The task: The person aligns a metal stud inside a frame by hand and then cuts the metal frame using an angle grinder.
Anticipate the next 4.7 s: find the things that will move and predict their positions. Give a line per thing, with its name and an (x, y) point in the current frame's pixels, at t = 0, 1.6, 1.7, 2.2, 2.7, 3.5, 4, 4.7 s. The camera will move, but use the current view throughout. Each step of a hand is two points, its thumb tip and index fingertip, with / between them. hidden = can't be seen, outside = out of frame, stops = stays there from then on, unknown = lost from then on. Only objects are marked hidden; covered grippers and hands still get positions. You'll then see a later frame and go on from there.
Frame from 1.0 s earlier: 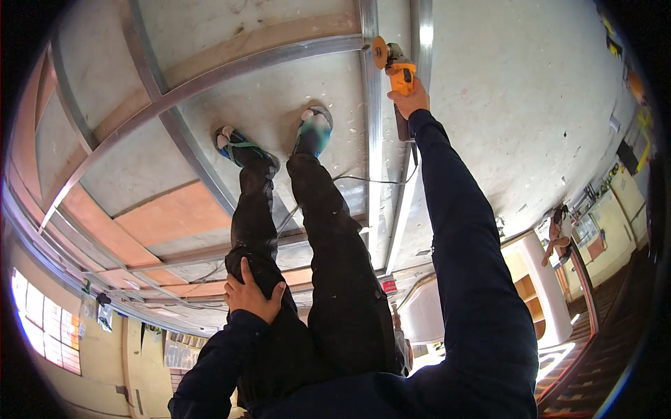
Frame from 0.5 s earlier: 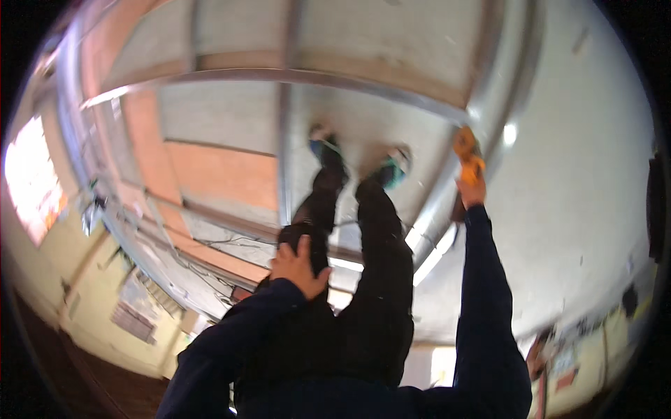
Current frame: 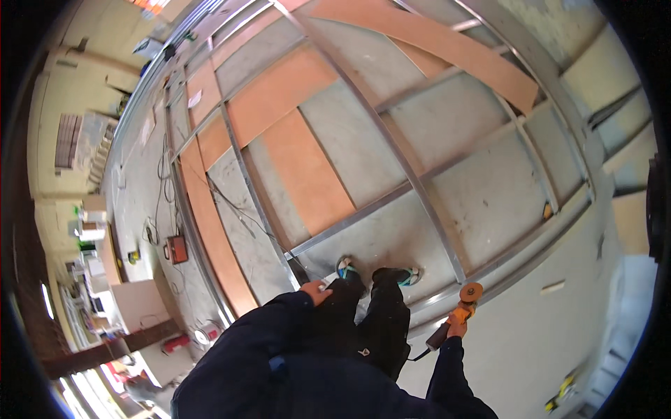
orange angle grinder: (461, 312) (393, 97) (372, 75) (299, 25) (270, 9) outside stops
left hand: (333, 293)/(325, 287) (246, 240)/(251, 245) (232, 227)/(236, 232) (206, 191)/(211, 196) (195, 155)/(200, 162) (181, 130)/(185, 134) (184, 132)/(189, 137) (185, 126)/(189, 130)
right hand: (452, 314)/(458, 312) (381, 93)/(381, 101) (366, 74)/(366, 84) (295, 21)/(300, 25) (266, 8)/(272, 12) outside outside outside

